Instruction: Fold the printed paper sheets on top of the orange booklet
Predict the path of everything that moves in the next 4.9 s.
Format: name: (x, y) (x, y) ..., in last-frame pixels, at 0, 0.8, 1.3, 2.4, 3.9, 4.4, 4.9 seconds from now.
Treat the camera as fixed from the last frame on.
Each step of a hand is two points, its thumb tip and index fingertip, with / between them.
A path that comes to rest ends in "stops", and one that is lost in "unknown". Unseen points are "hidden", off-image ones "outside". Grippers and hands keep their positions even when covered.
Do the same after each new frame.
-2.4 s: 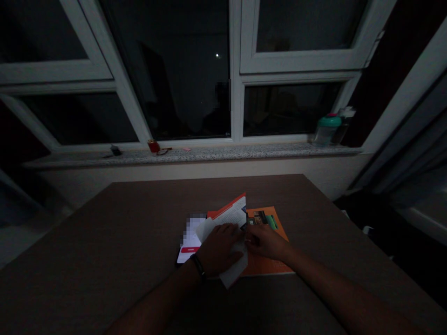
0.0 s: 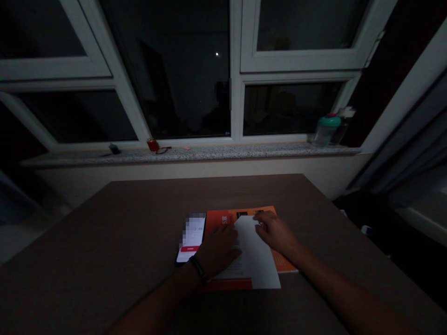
white and orange printed paper sheet: (244, 253) (245, 252) (245, 252) (245, 253) (239, 251) (241, 240) (241, 239)
left hand: (239, 253)/(239, 237) (239, 253)/(242, 233) (239, 253)/(242, 233) (239, 252)/(242, 233) (239, 248)/(247, 236) (238, 245)/(244, 230) (234, 243)/(245, 232)
right hand: (260, 226)/(255, 220) (261, 224)/(256, 216) (264, 225)/(256, 219) (265, 226)/(255, 219) (252, 232)/(245, 225) (251, 234)/(245, 225) (250, 236)/(243, 225)

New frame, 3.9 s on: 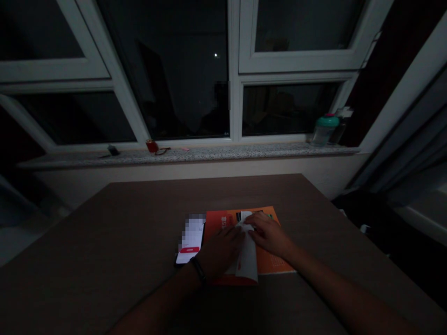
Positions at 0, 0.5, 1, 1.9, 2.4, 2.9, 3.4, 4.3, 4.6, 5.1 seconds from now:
white and orange printed paper sheet: (239, 251) (241, 240) stops
left hand: (239, 248)/(247, 236) (238, 246)/(244, 231) (234, 243)/(245, 232) (239, 252)/(244, 232) (239, 253)/(244, 232) (238, 255)/(242, 232) (242, 263)/(244, 231) (241, 263)/(241, 232) stops
right hand: (252, 232)/(245, 225) (251, 235)/(244, 225) (249, 236)/(243, 225) (250, 247)/(241, 229) (251, 256)/(240, 229) (251, 261)/(240, 230) (251, 262)/(240, 229) (258, 230)/(248, 231) (252, 243)/(249, 231) (253, 250)/(249, 229)

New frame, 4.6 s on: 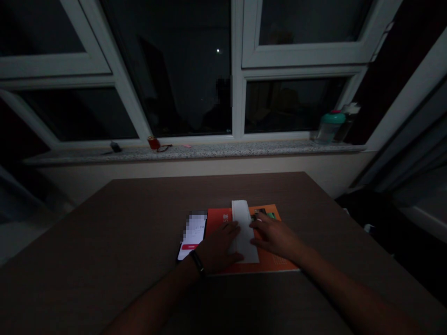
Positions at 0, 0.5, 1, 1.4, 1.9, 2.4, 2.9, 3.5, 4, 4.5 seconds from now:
right hand: (253, 241)/(250, 229) (254, 247)/(250, 227) (255, 261)/(249, 226) (261, 254)/(250, 223) (261, 257)/(251, 225) (257, 253)/(249, 226) (256, 237)/(253, 230) (261, 246)/(253, 226) (264, 259)/(249, 227) (259, 244)/(251, 225)

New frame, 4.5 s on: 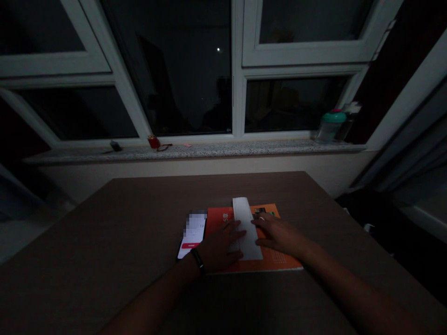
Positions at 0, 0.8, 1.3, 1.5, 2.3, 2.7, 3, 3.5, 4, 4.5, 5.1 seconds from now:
white and orange printed paper sheet: (242, 233) (242, 233) (242, 233) (242, 233) (234, 243) (234, 245) (234, 244) (234, 245) (230, 246) (223, 248) (233, 241)
left hand: (241, 257)/(246, 233) (240, 254)/(245, 234) (239, 254)/(245, 235) (239, 254)/(245, 234) (241, 250)/(240, 248) (242, 251)/(248, 242) (241, 251)/(248, 242) (239, 253)/(246, 242) (241, 250)/(245, 244) (241, 249)/(247, 241) (240, 252)/(247, 233)
right hand: (259, 243)/(251, 224) (258, 245)/(256, 234) (258, 245)/(251, 222) (257, 245)/(251, 219) (253, 243)/(250, 237) (253, 235)/(249, 233) (254, 233)/(250, 229) (255, 228)/(249, 218) (255, 231)/(248, 220) (255, 227)/(248, 223) (262, 220)/(253, 210)

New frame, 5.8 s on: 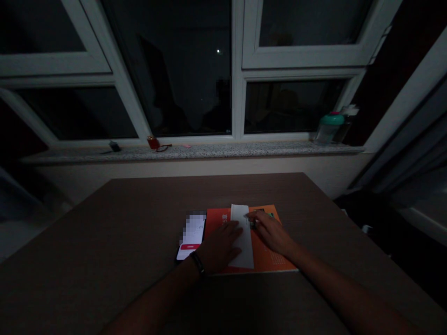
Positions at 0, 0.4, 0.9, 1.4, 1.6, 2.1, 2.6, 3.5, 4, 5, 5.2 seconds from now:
right hand: (258, 222)/(247, 217) (255, 227)/(243, 219) (253, 229)/(246, 223) (254, 229)/(249, 227) (253, 231)/(249, 230) (252, 232)/(247, 229) (253, 245)/(249, 243) (255, 251)/(251, 247) (251, 236)/(245, 234) (255, 253)/(248, 249) (254, 240)/(248, 238)

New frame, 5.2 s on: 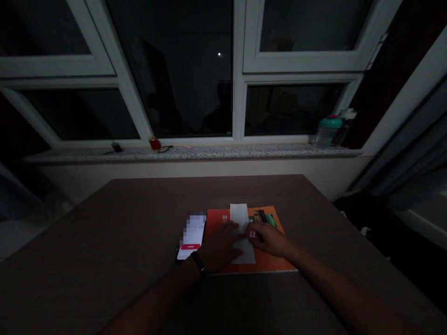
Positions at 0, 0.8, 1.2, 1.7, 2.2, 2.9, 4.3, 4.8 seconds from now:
left hand: (240, 254)/(247, 236) (236, 251)/(244, 233) (235, 251)/(245, 236) (239, 259)/(246, 237) (226, 243)/(243, 238) (231, 249)/(244, 238) (230, 250)/(244, 239) (239, 252)/(246, 240)
right hand: (253, 241)/(248, 239) (252, 240)/(247, 236) (252, 245)/(246, 241) (251, 249)/(246, 246) (251, 250)/(242, 246) (251, 253)/(241, 248) (252, 234)/(249, 234) (253, 235)/(251, 236)

